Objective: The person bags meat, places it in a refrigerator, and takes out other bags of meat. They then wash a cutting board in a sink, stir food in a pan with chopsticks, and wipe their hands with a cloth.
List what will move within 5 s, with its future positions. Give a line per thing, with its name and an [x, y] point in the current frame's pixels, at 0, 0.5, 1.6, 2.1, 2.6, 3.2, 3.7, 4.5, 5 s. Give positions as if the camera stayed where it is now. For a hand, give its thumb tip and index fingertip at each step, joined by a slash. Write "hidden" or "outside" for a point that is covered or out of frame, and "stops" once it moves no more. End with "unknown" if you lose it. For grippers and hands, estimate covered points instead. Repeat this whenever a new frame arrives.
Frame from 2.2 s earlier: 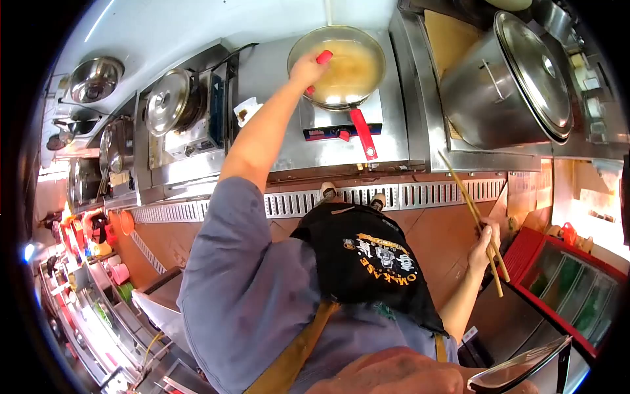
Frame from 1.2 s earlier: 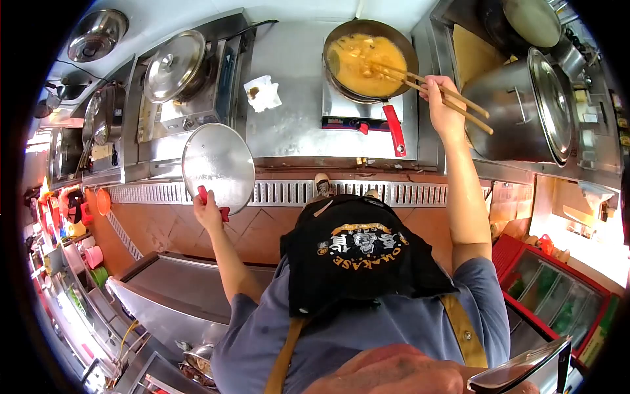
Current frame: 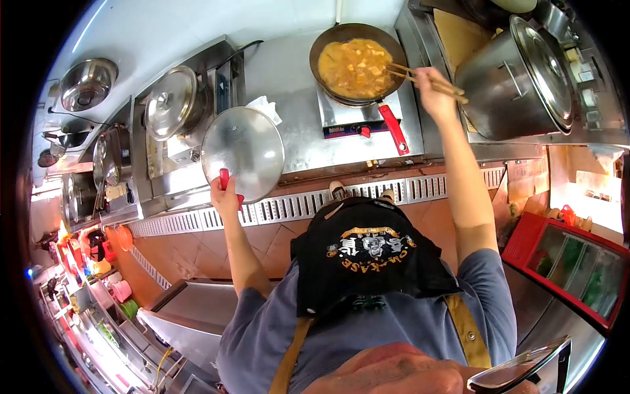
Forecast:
glass pan lid with red handle: [243, 155] [267, 94] [362, 63] [354, 63] stops
pair of long wooden chopsticks: [423, 82] [448, 114] [491, 198] [438, 151] [327, 311] [317, 358] [313, 359] [304, 361] [304, 361]
left hand: [232, 178]/[227, 179] [251, 114]/[244, 116] [357, 63]/[346, 57] [406, 176]/[407, 174] [311, 312]/[313, 311] [321, 360]/[323, 359] [293, 364]/[291, 361] [320, 335]/[312, 333] [324, 334]/[320, 331]
right hand: [421, 73]/[420, 72] [443, 95]/[437, 94] [515, 212]/[509, 205] [459, 182]/[459, 180] [348, 307]/[334, 322] [411, 239]/[408, 235] [389, 246]/[384, 240] [449, 238]/[452, 240] [361, 144]/[371, 135]

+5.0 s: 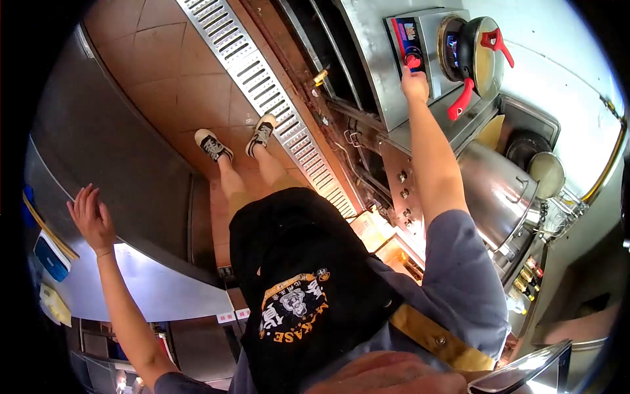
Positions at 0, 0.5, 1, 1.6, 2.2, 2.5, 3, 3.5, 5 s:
left hand: [96, 202]/[95, 189] [95, 204]/[93, 190] [93, 203]/[94, 192] [93, 203]/[93, 192] [92, 207]/[91, 196] [97, 202]/[92, 193] [369, 215]/[365, 214] [369, 236]/[366, 231] [410, 255]/[409, 254]
right hand: [405, 68]/[412, 77] [408, 60]/[415, 71] [412, 57]/[417, 69] [412, 57]/[416, 68] [390, 72]/[392, 89] [347, 198]/[349, 190] [318, 289]/[317, 289] [311, 303]/[311, 301] [417, 291]/[417, 290]

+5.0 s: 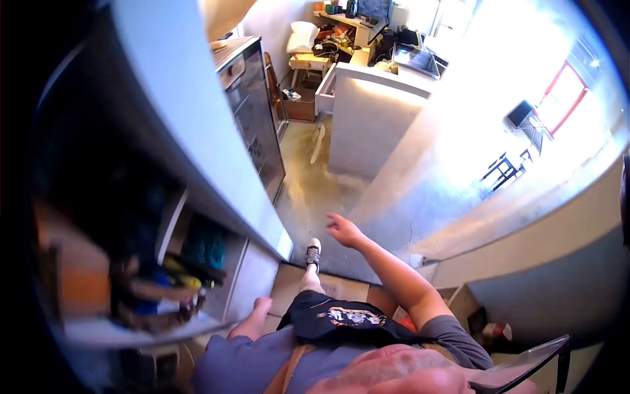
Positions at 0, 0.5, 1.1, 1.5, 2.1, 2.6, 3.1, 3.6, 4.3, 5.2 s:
blue cloth: hidden hidden hidden hidden hidden [520, 278] [520, 278] [522, 283] [543, 149] [539, 133]
left hand: [270, 300]/[271, 301] [332, 159]/[332, 161] [423, 147]/[422, 148] [448, 145]/[446, 146] [478, 132]/[477, 133] [480, 144]/[476, 144] [508, 140]/[506, 140] [523, 149]/[521, 149] [529, 154]/[531, 156] [534, 140]/[534, 143]
right hand: [329, 231]/[328, 216] [445, 178]/[448, 180] [446, 230]/[445, 230] [467, 216]/[465, 218] [492, 198]/[491, 203] [507, 211]/[506, 209] [523, 248]/[519, 255] [508, 281]/[503, 285] [541, 164]/[539, 164] [542, 146]/[537, 145]

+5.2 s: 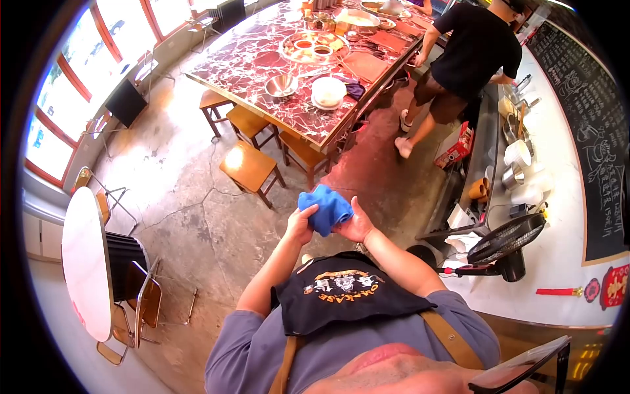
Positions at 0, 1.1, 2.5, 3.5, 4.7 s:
blue cloth: [325, 209] [331, 223] [348, 197] [383, 153] [335, 184]
left hand: [315, 205]/[317, 199] [314, 207]/[321, 205] [294, 187]/[291, 187] [402, 159]/[394, 137] [338, 160]/[342, 164]
right hand: [356, 197]/[333, 200] [345, 210]/[340, 212] [390, 188]/[392, 182] [384, 93]/[381, 93] [336, 169]/[339, 157]

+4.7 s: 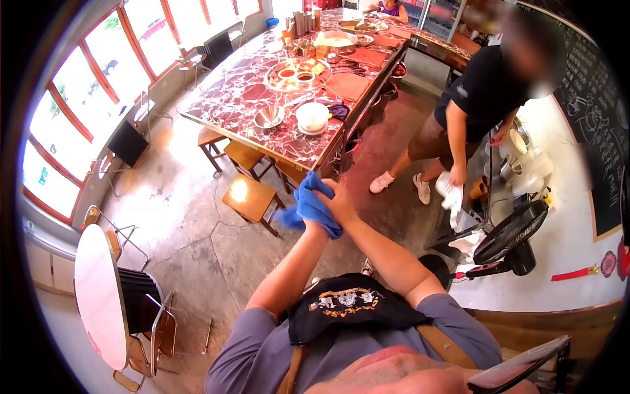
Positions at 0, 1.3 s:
left hand: [318, 182]/[323, 185] [298, 125]/[298, 126]
right hand: [316, 191]/[319, 179] [300, 212]/[298, 189]

